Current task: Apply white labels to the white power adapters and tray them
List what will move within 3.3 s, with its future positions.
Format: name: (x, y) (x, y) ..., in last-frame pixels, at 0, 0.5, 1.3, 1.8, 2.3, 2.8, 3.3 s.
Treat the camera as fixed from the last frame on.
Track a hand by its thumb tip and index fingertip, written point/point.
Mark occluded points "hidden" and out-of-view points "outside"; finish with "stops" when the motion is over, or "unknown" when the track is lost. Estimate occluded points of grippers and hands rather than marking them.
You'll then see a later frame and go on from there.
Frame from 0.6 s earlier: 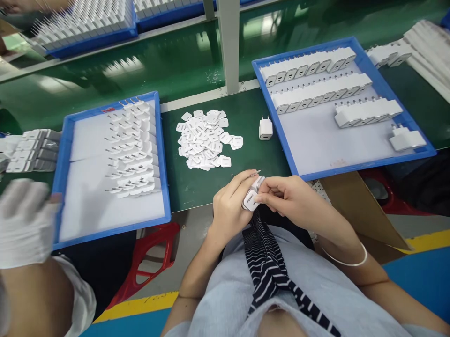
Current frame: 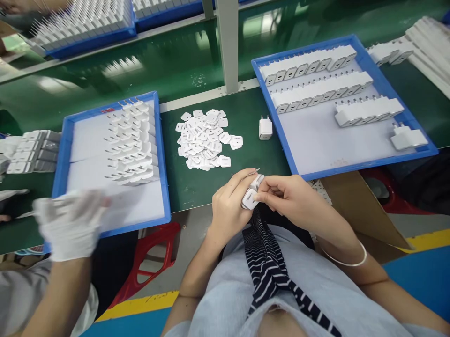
pair of white power adapters: (253, 193) (253, 193) (247, 194) (250, 204) (251, 204) (254, 200) (246, 175)
white square label: (250, 198) (251, 198) (238, 199) (239, 211) (240, 212) (242, 205) (240, 177)
left hand: (258, 191)/(260, 178) (256, 191)/(260, 178) (266, 196)/(261, 177) (272, 209)/(267, 180) (273, 206)/(268, 183) (267, 199)/(266, 182) (261, 175)/(253, 164)
right hand: (254, 194)/(268, 205) (256, 195)/(267, 205) (260, 211)/(254, 191) (248, 218)/(234, 200) (244, 221)/(242, 212) (247, 206)/(249, 199) (231, 183)/(241, 169)

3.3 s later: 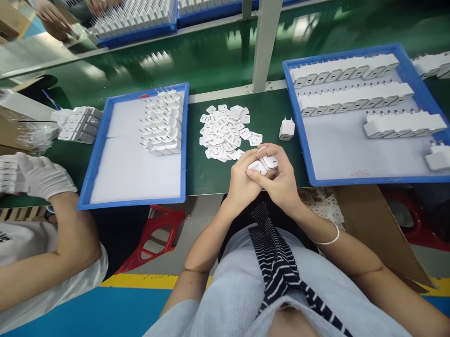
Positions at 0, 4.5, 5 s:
white power adapter: (287, 129) (280, 128) (256, 169)
right hand: (248, 171)/(259, 160) (276, 133)/(271, 126) (358, 129)/(349, 117)

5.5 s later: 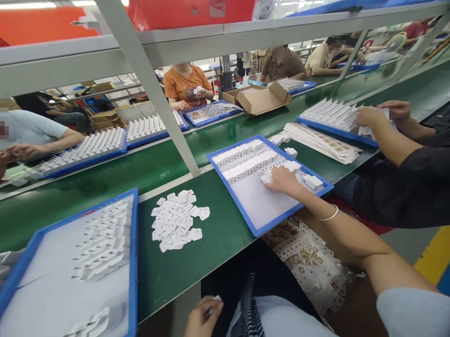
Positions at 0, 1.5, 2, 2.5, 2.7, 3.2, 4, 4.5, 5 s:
white power adapter: (215, 304) (212, 280) (196, 280) (197, 279) (201, 281) (193, 289) (201, 295) (205, 300) (209, 302)
white power adapter: (268, 178) (223, 263) (212, 267) (212, 264) (213, 263) (207, 268) (212, 270) (217, 274) (220, 276)
white square label: hidden hidden hidden (218, 245) (222, 238) (232, 247) (217, 271) (214, 276) (216, 276)
left hand: (224, 302)/(225, 309) (228, 272)/(223, 249) (218, 284)/(214, 255) (220, 277)/(214, 252) (222, 273)/(214, 252) (217, 277)/(208, 255) (218, 284)/(210, 257) (220, 290)/(213, 259) (221, 290)/(216, 261)
right hand: (266, 184)/(272, 176) (221, 246)/(218, 290) (217, 254)/(215, 245) (220, 242)/(225, 243) (224, 241)/(230, 242) (228, 243)/(238, 247) (217, 269)/(216, 261) (213, 276)/(213, 269) (214, 279)/(218, 266)

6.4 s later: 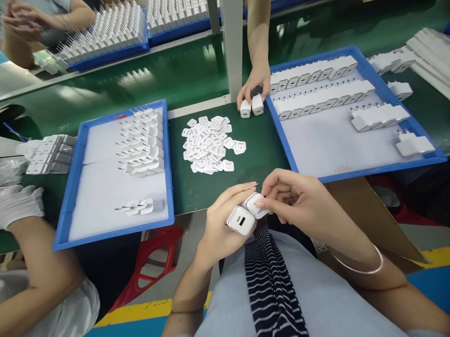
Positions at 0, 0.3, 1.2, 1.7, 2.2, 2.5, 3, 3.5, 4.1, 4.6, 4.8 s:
white power adapter: (240, 221) (238, 214) (226, 207) (232, 212) (229, 212) (227, 214) (237, 207) (241, 208) (243, 209) (244, 211) (238, 212)
white power adapter: (256, 206) (255, 202) (244, 199) (251, 200) (251, 200) (249, 201) (251, 190) (252, 189) (254, 190) (254, 193) (259, 202)
white square label: (257, 205) (256, 201) (244, 198) (251, 200) (251, 199) (249, 200) (251, 187) (251, 187) (254, 188) (254, 191) (259, 202)
white square label: hidden hidden hidden hidden (250, 176) (251, 176) (251, 207) (243, 211) (243, 211) (245, 211) (238, 212)
left hand: (256, 216)/(259, 193) (262, 216)/(261, 193) (257, 215)/(247, 191) (259, 211)/(256, 191) (265, 215)/(256, 187) (264, 213)/(254, 185) (258, 206)/(256, 182) (258, 206)/(257, 183) (261, 208)/(260, 185) (266, 210)/(262, 185) (269, 217)/(264, 192)
right hand: (255, 204)/(266, 201) (257, 200)/(264, 201) (243, 192)/(251, 195) (256, 192)/(259, 184) (255, 175)/(258, 181) (252, 185)/(251, 180) (255, 203)/(254, 202) (246, 205)/(246, 207) (249, 204)/(247, 208) (254, 203)/(250, 202) (257, 208)/(247, 200)

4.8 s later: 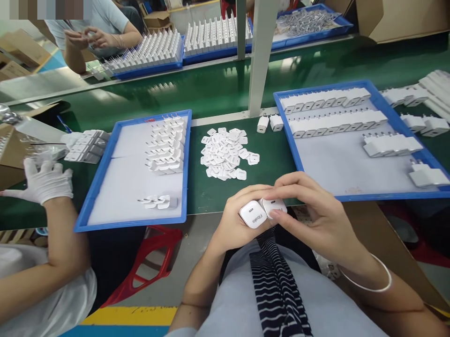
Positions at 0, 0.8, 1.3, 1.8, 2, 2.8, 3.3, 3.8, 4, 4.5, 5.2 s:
white power adapter: (253, 214) (254, 219) (255, 218) (216, 214) (209, 225) (154, 184) (164, 178) (155, 179) hidden hidden hidden
white power adapter: (274, 208) (275, 210) (273, 208) (233, 202) (221, 208) (169, 183) (173, 181) (171, 177) hidden hidden hidden
pair of white power adapters: (269, 124) (269, 124) (269, 124) (269, 124) (269, 124) (269, 124) (269, 124) (269, 124) (269, 124) (259, 121) (255, 123)
white square label: (274, 207) (275, 209) (274, 207) (230, 199) (218, 204) hidden hidden hidden hidden hidden hidden
white square label: (253, 214) (254, 218) (254, 218) (215, 213) (209, 223) hidden hidden hidden hidden hidden hidden
left hand: (282, 222)/(279, 198) (278, 222)/(280, 203) (271, 216)/(277, 198) (243, 220)/(235, 193) (233, 223)/(221, 196) (157, 191)/(152, 183) (169, 189)/(163, 179) (159, 183)/(153, 175) (177, 177)/(171, 173) (239, 209)/(242, 209) (234, 207)/(237, 205)
right hand: (273, 211)/(265, 202) (256, 223)/(253, 197) (250, 212)/(253, 198) (243, 214)/(238, 191) (229, 214)/(226, 203) (175, 180)/(167, 180) (176, 180)/(167, 179) (205, 187)/(197, 178) (250, 163)/(251, 154) (251, 125)/(261, 119) (254, 121)/(256, 114)

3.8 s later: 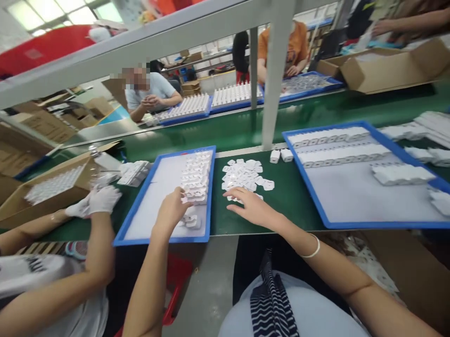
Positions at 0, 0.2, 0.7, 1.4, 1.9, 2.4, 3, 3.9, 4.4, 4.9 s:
pair of white power adapters: (281, 155) (281, 155) (274, 152) (271, 153) (269, 156) (277, 219) (241, 229) (242, 233) (240, 218) (247, 223)
white square label: hidden hidden hidden hidden hidden hidden hidden hidden (247, 177) (263, 207)
left hand: (191, 202)/(187, 194) (210, 195)/(204, 192) (260, 230)/(263, 230) (255, 227)/(258, 226) (253, 225)/(256, 225) (273, 222)/(278, 201) (252, 231)/(245, 214) (252, 236)/(243, 216) (253, 221)/(247, 205) (255, 235)/(258, 201)
right hand: (230, 206)/(224, 197) (269, 187)/(269, 179) (267, 155)/(276, 150) (270, 151)/(271, 146) (270, 164)/(268, 147) (272, 224)/(265, 188) (246, 178)/(244, 175) (239, 184)/(239, 180) (247, 176)/(243, 179) (265, 203)/(258, 208)

